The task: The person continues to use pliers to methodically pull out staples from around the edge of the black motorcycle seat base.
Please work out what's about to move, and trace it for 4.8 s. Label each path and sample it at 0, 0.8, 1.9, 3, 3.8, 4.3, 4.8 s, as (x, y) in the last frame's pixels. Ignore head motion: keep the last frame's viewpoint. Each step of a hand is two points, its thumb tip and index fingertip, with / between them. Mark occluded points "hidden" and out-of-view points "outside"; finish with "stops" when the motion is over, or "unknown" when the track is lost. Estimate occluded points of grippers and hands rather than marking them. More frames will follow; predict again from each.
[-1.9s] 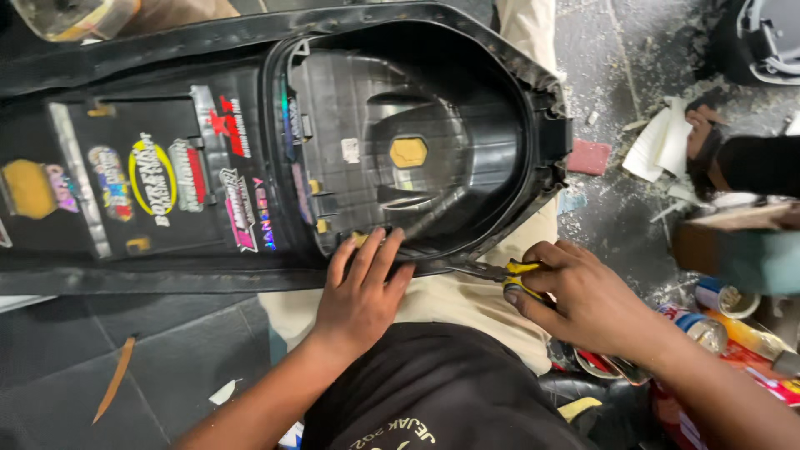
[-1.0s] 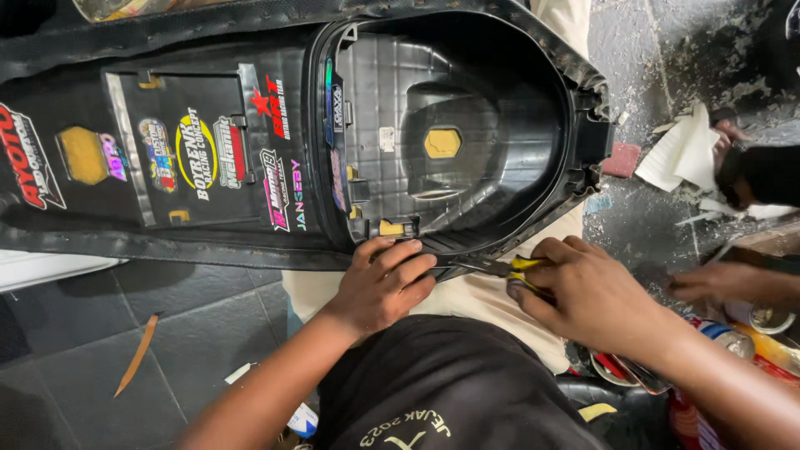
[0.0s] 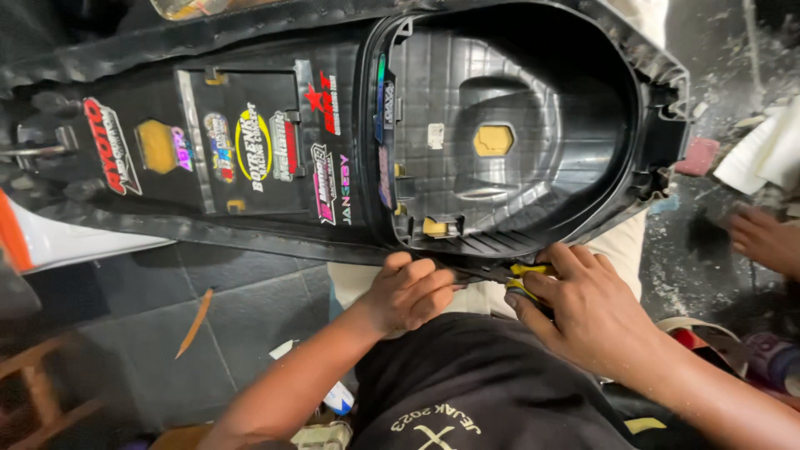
black motorcycle seat with stickers: (322, 135) (353, 123) (365, 127) (361, 142) (377, 124) (391, 96) (383, 77)
yellow-handled needle-nose pliers: (514, 278) (508, 293) (492, 329) (444, 333) (489, 232) (512, 214) (494, 211)
left hand: (444, 290)/(446, 295) (425, 232)/(434, 221) (424, 238)/(440, 226) (33, 90)/(94, 90) (116, 236)/(149, 208) (175, 232)/(200, 207) (180, 217)/(206, 195)
right hand: (512, 309)/(525, 296) (490, 323)/(512, 330) (468, 350)/(481, 367) (470, 334)/(416, 352) (481, 257)/(497, 256) (503, 244)/(536, 259) (497, 226)/(514, 252)

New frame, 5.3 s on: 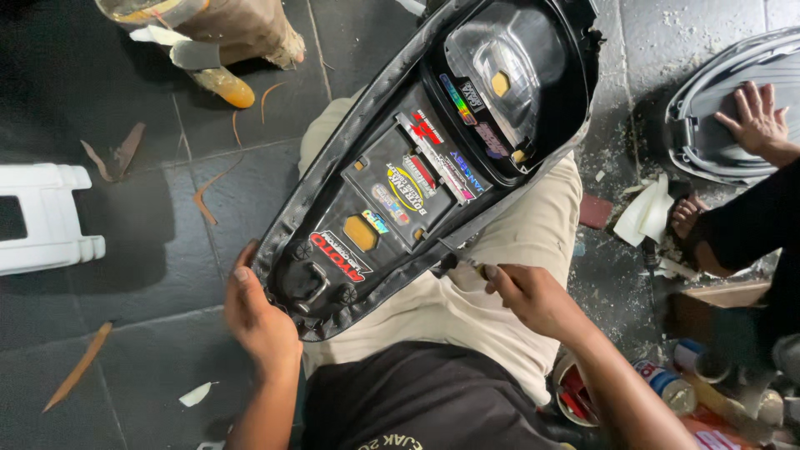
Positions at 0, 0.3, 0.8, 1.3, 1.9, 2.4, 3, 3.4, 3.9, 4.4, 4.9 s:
black motorcycle seat with stickers: (431, 153) (431, 150) (429, 146) (428, 146) (417, 142) (410, 142) (409, 141) (410, 140) (413, 140) (428, 142) (482, 139)
yellow-handled needle-nose pliers: (481, 269) (481, 256) (484, 262) (493, 274) (466, 267) (459, 266) (459, 276) (429, 289) (432, 295) (435, 300) (488, 313)
left hand: (236, 275)/(250, 252) (239, 269)/(254, 246) (243, 262)/(258, 239) (241, 261)/(257, 237) (245, 252)/(257, 230) (238, 253)/(254, 229) (241, 251)/(256, 228) (240, 251)/(256, 227) (243, 248)/(257, 225) (255, 258)/(268, 229) (343, 264)/(340, 241)
right hand: (492, 277)/(495, 306) (479, 279)/(499, 288) (484, 292)/(510, 297) (490, 299)/(512, 306) (469, 295)/(488, 301) (460, 295)/(480, 288) (461, 296)/(481, 312) (436, 282)/(434, 328) (443, 282)/(457, 328) (450, 293)/(460, 333) (486, 338)/(508, 344)

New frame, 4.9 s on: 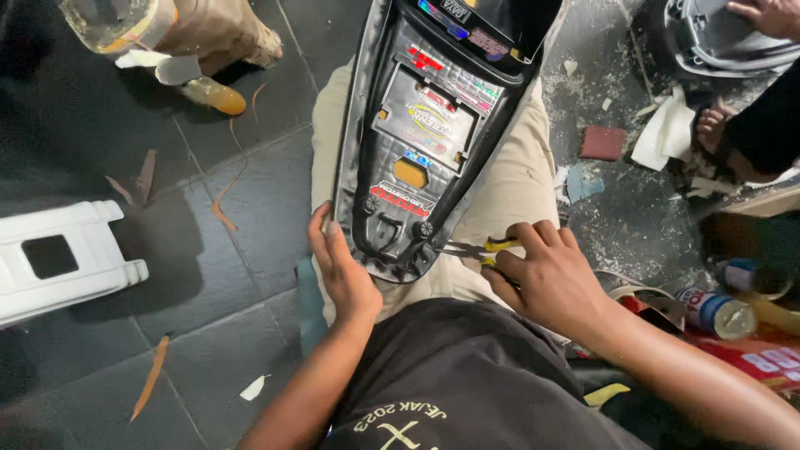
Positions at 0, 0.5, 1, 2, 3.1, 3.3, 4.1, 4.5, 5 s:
black motorcycle seat with stickers: (444, 75) (463, 65) (492, 69) (511, 75) (531, 76) (535, 75) (533, 79) (561, 78) (559, 76)
yellow-handled needle-nose pliers: (489, 252) (500, 254) (553, 239) (620, 291) (618, 323) (599, 319) (621, 334) (607, 323) (598, 318)
left hand: (334, 227)/(330, 207) (340, 229)/(334, 203) (383, 235)/(377, 210) (446, 191)/(443, 192) (468, 191)/(454, 180) (473, 193)/(457, 178) (471, 212)/(460, 198) (508, 198)/(481, 177) (511, 200)/(477, 180)
right hand: (490, 276)/(515, 279) (502, 277)/(526, 277) (554, 260)/(566, 258) (618, 325)/(632, 317) (612, 353)/(637, 359) (610, 334)/(626, 366) (635, 325)/(630, 370) (602, 330)/(599, 348) (589, 329)/(597, 350)

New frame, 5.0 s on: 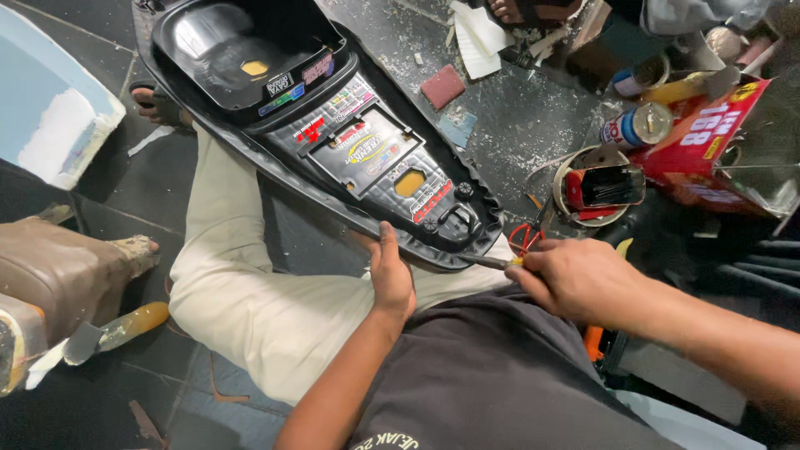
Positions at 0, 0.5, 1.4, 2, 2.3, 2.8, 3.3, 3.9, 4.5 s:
black motorcycle seat with stickers: (330, 119) (330, 117) (300, 116) (323, 134) (308, 235) (299, 255) stops
yellow-handled needle-nose pliers: (515, 265) (506, 263) (480, 270) (526, 241) (535, 181) (471, 134) (481, 136) (481, 155) (466, 167)
left hand: (381, 234)/(354, 231) (383, 234)/(350, 233) (332, 216)/(323, 209) (188, 156)/(199, 168) (278, 339)/(271, 330) (233, 281)/(201, 257) (397, 343)/(320, 286) (390, 332)/(323, 294) (390, 332)/(322, 293)
right hand: (512, 283)/(537, 286) (507, 289)/(530, 288) (482, 250)/(495, 302) (544, 264)/(536, 244) (550, 182)/(540, 202) (478, 150)/(484, 161) (484, 153)/(503, 153) (482, 177)/(496, 167) (474, 188)/(494, 184)

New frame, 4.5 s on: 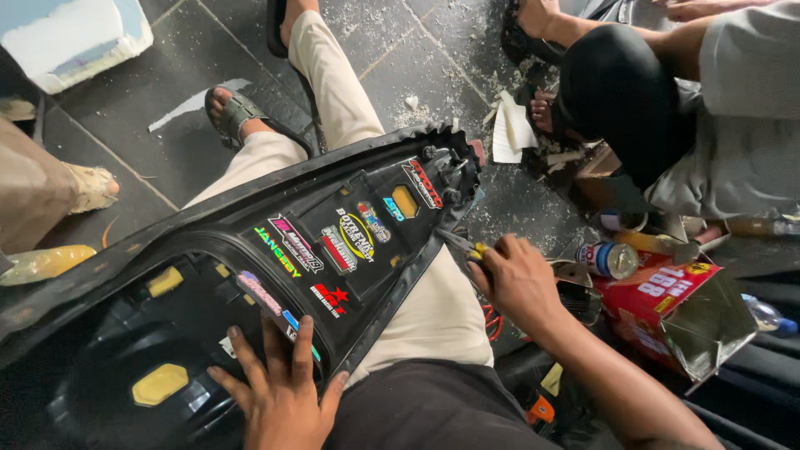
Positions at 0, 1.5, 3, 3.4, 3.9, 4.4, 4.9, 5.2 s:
black motorcycle seat with stickers: (288, 278) (266, 290) (247, 312) (242, 314) (236, 323) (248, 302) (258, 226) (255, 220)
yellow-handled needle-nose pliers: (475, 250) (443, 270) (432, 311) (437, 317) (415, 326) (412, 316) (425, 232) (414, 234)
left hand: (349, 386)/(303, 328) (344, 386)/(297, 331) (338, 380)/(288, 324) (333, 380)/(284, 324) (310, 443)/(259, 360) outside (294, 380)/(294, 385) (286, 376)/(293, 380)
right hand: (475, 273)/(493, 275) (447, 301)/(468, 288) (436, 342)/(454, 331) (444, 318)/(453, 345) (425, 334)/(433, 347) (416, 321)/(444, 338) (427, 259)/(445, 254) (416, 230)/(418, 250)

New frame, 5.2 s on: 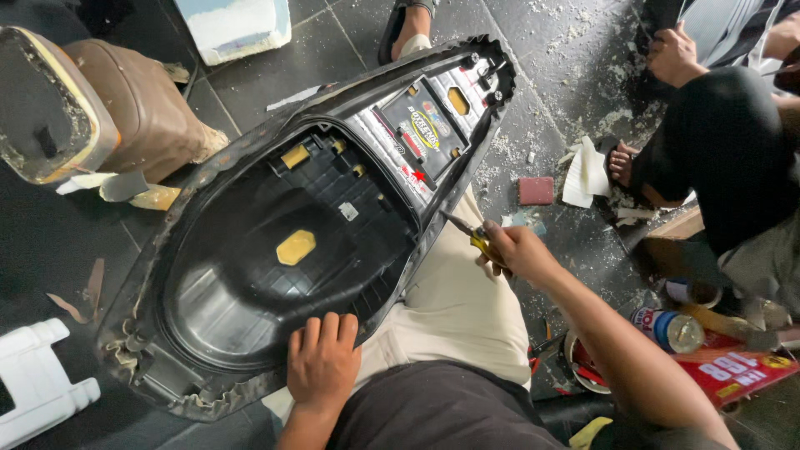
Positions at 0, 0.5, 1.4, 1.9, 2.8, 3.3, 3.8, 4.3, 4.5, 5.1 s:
black motorcycle seat with stickers: (350, 190) (355, 187) (352, 186) (343, 187) (338, 190) (339, 193) (338, 195) (328, 200) (320, 202) (347, 185)
yellow-handled needle-nose pliers: (480, 239) (483, 256) (469, 240) (470, 261) (456, 277) (449, 285) (430, 290) (415, 308) (410, 315) (544, 268)
left hand: (341, 333)/(348, 336) (339, 333)/(344, 330) (346, 332)/(339, 326) (343, 326)/(338, 324) (352, 324)/(338, 321) (352, 325)/(338, 320) (353, 325)/(339, 321) (351, 337)/(334, 324) (289, 348)/(300, 321) (350, 342)/(358, 310)
right hand: (484, 235)/(479, 256) (495, 245)/(481, 274) (468, 259)/(484, 263) (468, 279)/(478, 281) (461, 263)/(461, 299) (453, 274)/(451, 306) (435, 298)/(455, 310) (423, 332)/(436, 330) (417, 339)/(425, 333) (542, 280)/(540, 289)

